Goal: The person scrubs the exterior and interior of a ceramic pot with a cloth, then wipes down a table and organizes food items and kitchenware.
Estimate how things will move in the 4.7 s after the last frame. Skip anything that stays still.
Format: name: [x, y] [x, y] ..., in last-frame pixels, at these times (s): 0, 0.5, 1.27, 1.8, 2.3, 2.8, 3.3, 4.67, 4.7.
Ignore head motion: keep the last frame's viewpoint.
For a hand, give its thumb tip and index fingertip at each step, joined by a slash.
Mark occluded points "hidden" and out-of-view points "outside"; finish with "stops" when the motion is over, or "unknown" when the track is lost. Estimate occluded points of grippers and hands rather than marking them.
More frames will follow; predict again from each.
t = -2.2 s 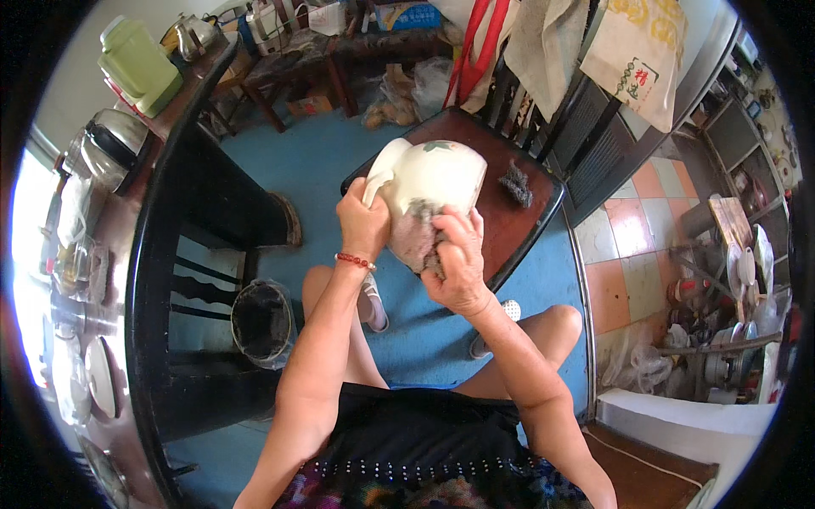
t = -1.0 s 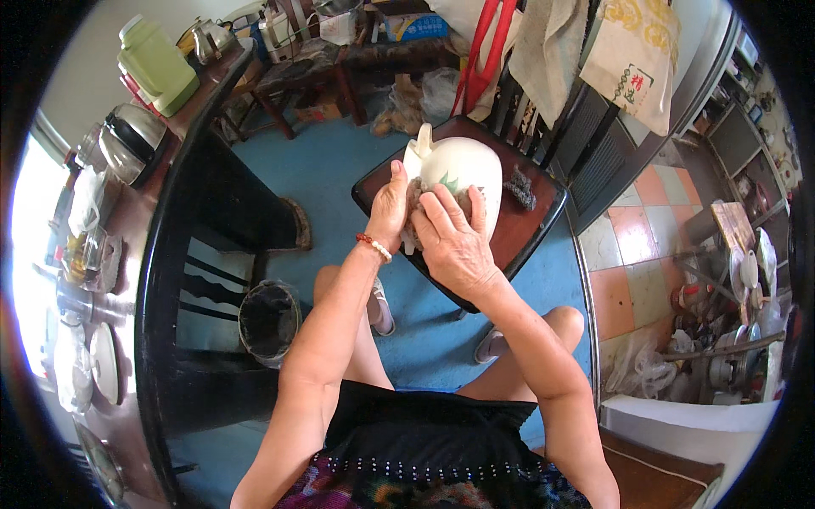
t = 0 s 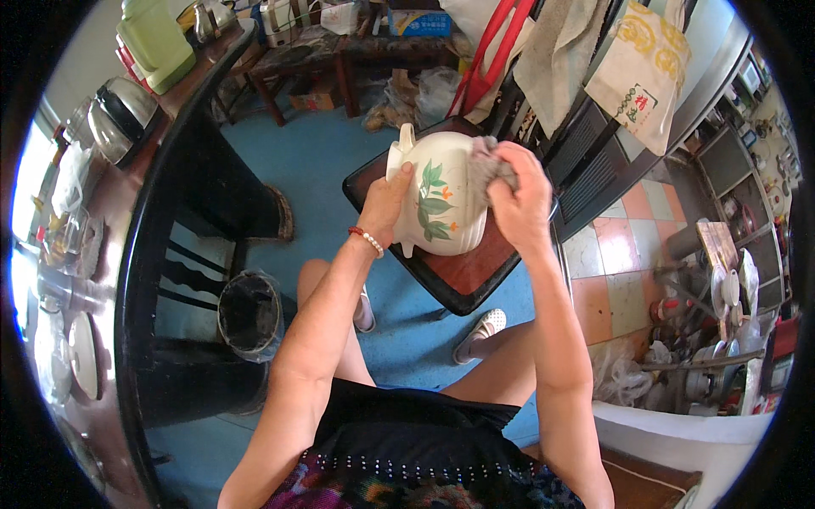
cream ceramic pot with flower pattern: [441, 193] [420, 191] [417, 196] [429, 198] [434, 192] [436, 200] [436, 202] [431, 198] [428, 203]
pinkish-gray cloth: [485, 172] [479, 239] [495, 251] stops
steel wool scrubber: [516, 194] [516, 194] [436, 148] [431, 169] [407, 204] [428, 166] [438, 188] [413, 203] [416, 189]
left hand: [409, 160]/[421, 175] [384, 154]/[397, 170] [391, 154]/[404, 174] [397, 154]/[409, 175] [396, 158]/[410, 173] [404, 158]/[418, 176] [397, 163]/[408, 182] stops
right hand: [502, 182]/[498, 157] [481, 250]/[480, 233] [450, 160]/[450, 126] [446, 182]/[434, 158] [426, 227]/[417, 205] [446, 176]/[439, 156] [456, 215]/[439, 190] [428, 231]/[423, 215] [427, 215]/[426, 201]

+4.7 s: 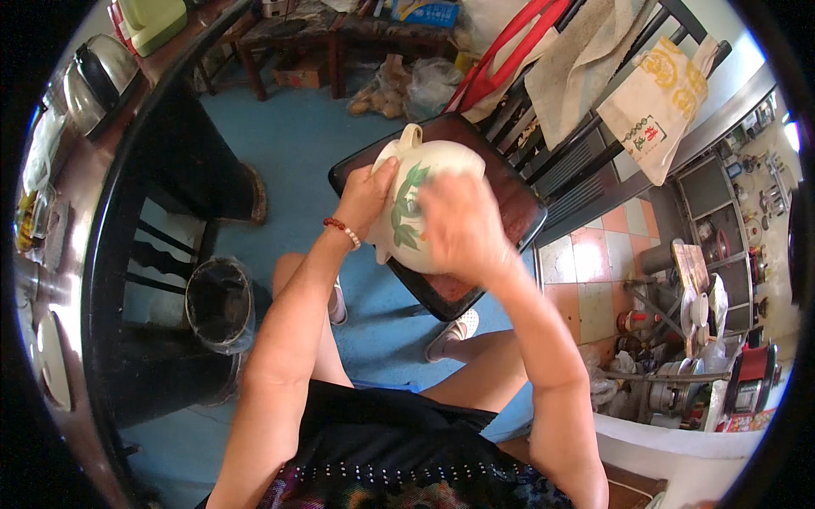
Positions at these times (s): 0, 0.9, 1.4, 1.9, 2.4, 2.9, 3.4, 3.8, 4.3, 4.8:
cream ceramic pot with flower pattern: [425, 204] [425, 211] [413, 207] [429, 206] [428, 209] [425, 213] [437, 195] [438, 214] [448, 213] [446, 199]
pinkish-gray cloth: [484, 258] [484, 258] [484, 258] [484, 258] [476, 245] [433, 161] [410, 251] [448, 142] [450, 208] [434, 150]
steel wool scrubber: [424, 193] [456, 204] [470, 182] [519, 201] [509, 214] [509, 214] [509, 214] [509, 214] hidden hidden
left hand: [396, 158]/[404, 175] [389, 162]/[398, 177] [389, 159]/[396, 175] [395, 157]/[400, 175] [391, 161]/[399, 179] [391, 164]/[397, 187] [399, 157]/[411, 176] [400, 162]/[408, 186] [416, 159]/[440, 176] [425, 251]/[430, 220]
right hand: [431, 221]/[431, 207] [448, 241]/[445, 220] [460, 204]/[466, 191] [513, 205]/[527, 190] [483, 239]/[483, 238] [440, 171]/[434, 157] [424, 247]/[414, 221] [455, 135]/[452, 143] [461, 219]/[453, 187] [442, 145]/[449, 134]

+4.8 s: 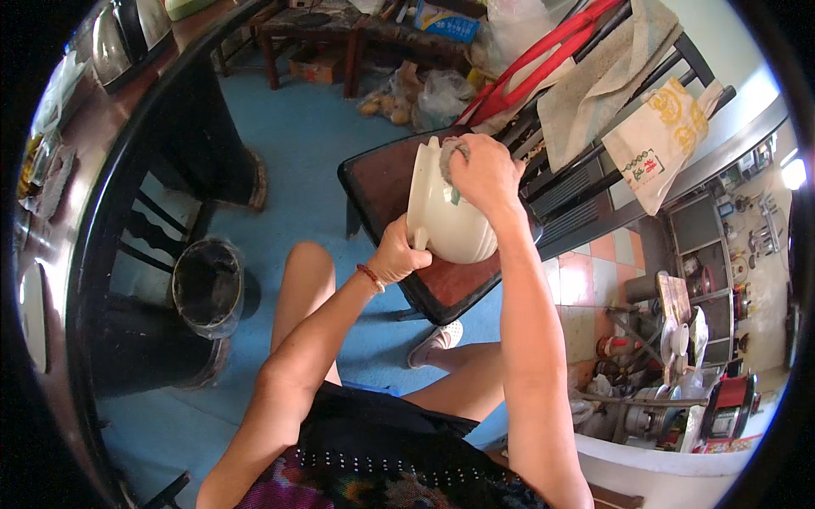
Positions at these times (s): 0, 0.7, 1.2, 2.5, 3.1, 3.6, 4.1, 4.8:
cream ceramic pot with flower pattern: [453, 206] [472, 213] [442, 209] [430, 188] [428, 191] [429, 191] [425, 193] [434, 190]
pinkish-gray cloth: [451, 158] [445, 282] [501, 174] hidden [461, 258] stops
steel wool scrubber: hidden hidden hidden [462, 197] [473, 154] [478, 155] [468, 153] [449, 191]
left hand: [428, 254]/[436, 225] [437, 239]/[436, 218] [412, 220]/[424, 194] [396, 216]/[401, 167] [393, 205]/[404, 165] [391, 203]/[403, 166] [390, 206]/[403, 166] [390, 209]/[401, 173]
right hand: [458, 154]/[464, 146] [463, 296]/[457, 285] [492, 197]/[497, 168] [461, 216]/[463, 194] [481, 163]/[480, 146] [484, 164]/[482, 148] [475, 162]/[473, 146] [452, 218]/[446, 200]

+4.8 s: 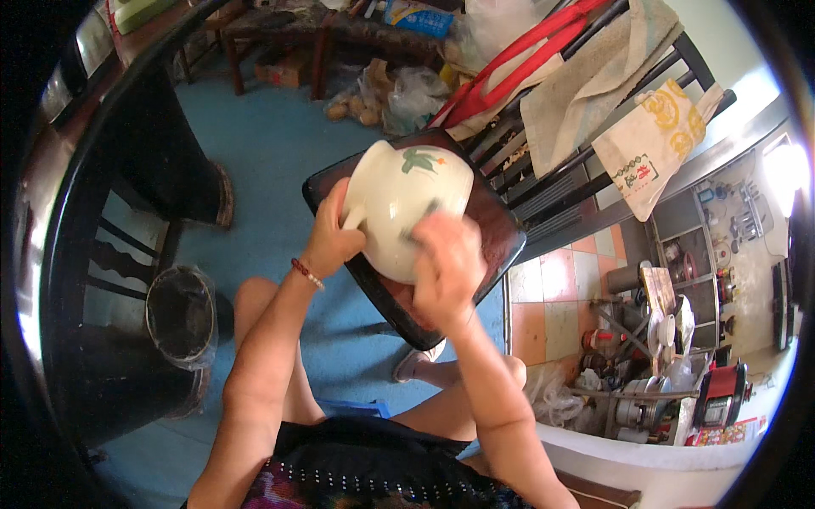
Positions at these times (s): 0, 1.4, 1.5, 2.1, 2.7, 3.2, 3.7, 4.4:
steel wool scrubber: [425, 219] [427, 236] [431, 224] [437, 279] [446, 267] [437, 277] [436, 269] [426, 300]
left hand: [359, 234]/[370, 191] [375, 225]/[380, 190] [375, 226]/[380, 191] [376, 223]/[381, 188] [373, 233]/[381, 190] stops
right hand: [430, 247]/[422, 230] [429, 249]/[429, 230] [437, 233]/[435, 213] [438, 269]/[449, 259] [446, 255]/[456, 251] [441, 262]/[450, 259] [439, 257]/[449, 257] [426, 292]/[431, 288]

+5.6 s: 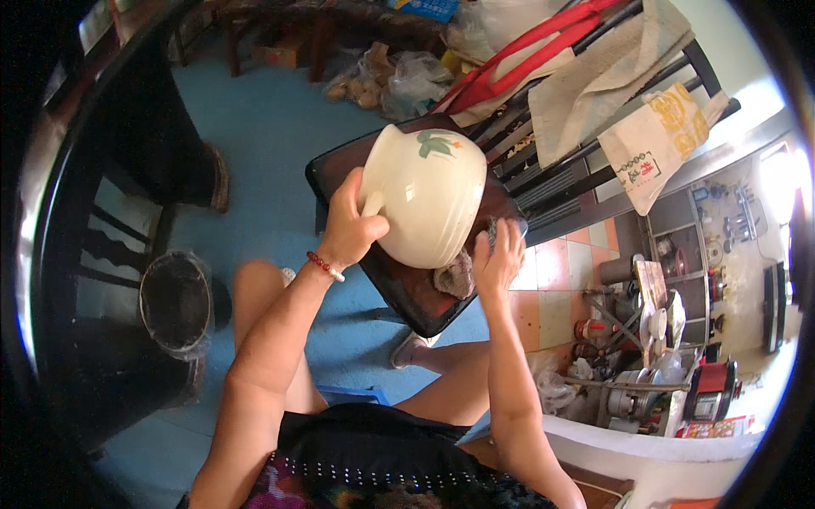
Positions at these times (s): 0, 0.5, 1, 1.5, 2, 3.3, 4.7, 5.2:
pinkish-gray cloth: [455, 276] [520, 199] [444, 211] hidden hidden [464, 277] stops
steel wool scrubber: [492, 233] [527, 249] [527, 249] hidden hidden [504, 236] [492, 230] [478, 238]
left hand: [378, 219]/[386, 189] [373, 219]/[381, 185] [381, 220]/[388, 189] [393, 215]/[390, 169] [407, 208]/[395, 185] [422, 158]/[399, 153] [414, 173]/[399, 155] [408, 176]/[394, 157]
right hand: [480, 234]/[501, 220] [520, 189]/[518, 174] [417, 254]/[414, 234] [465, 141]/[456, 130] [466, 127]/[455, 125] [490, 237]/[504, 224] [466, 221]/[479, 219] [454, 232]/[465, 233]

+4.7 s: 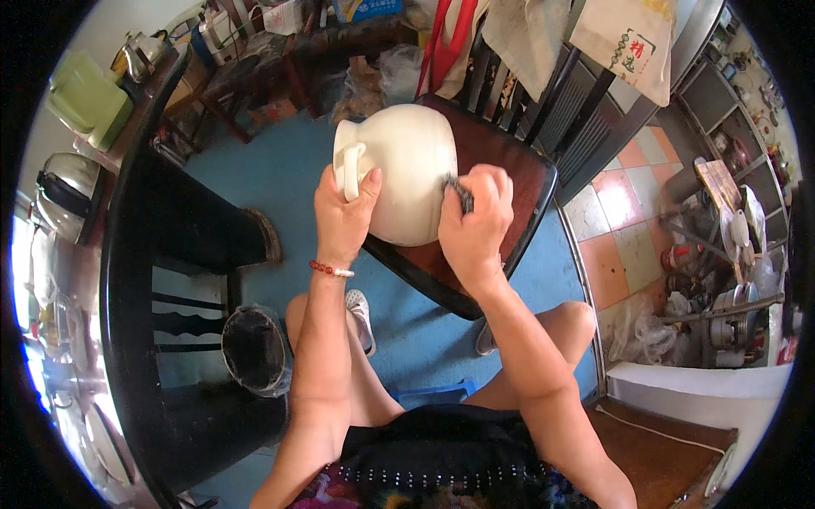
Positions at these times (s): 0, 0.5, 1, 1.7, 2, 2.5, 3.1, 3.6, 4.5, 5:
cream ceramic pot with flower pattern: [397, 174] [395, 177] [393, 168] [386, 183] [382, 185] [385, 186] [391, 182] [387, 164] [391, 167] [397, 162]
pinkish-gray cloth: [473, 250] [473, 250] [473, 250] [473, 250] [473, 250] [445, 248] [405, 106] [344, 201] [315, 193] [341, 153]
steel wool scrubber: [460, 193] [450, 209] [411, 183] [436, 114] [427, 146] [507, 180] stops
left hand: [378, 171]/[365, 159] [374, 176]/[362, 163] [377, 176]/[361, 161] [364, 190]/[347, 169] [353, 200]/[341, 178] [360, 197]/[349, 181] [358, 191]/[360, 182] [362, 176]/[367, 171] [374, 155]/[389, 148] [392, 189]/[401, 184]
right hand: [453, 193]/[461, 186] [445, 208]/[453, 206] [401, 230]/[398, 211] [427, 121]/[430, 113] [418, 157]/[418, 148] [455, 244]/[463, 209] [416, 78]/[408, 78] [383, 223]/[375, 194] [383, 186]/[370, 136] [372, 142]/[368, 108]

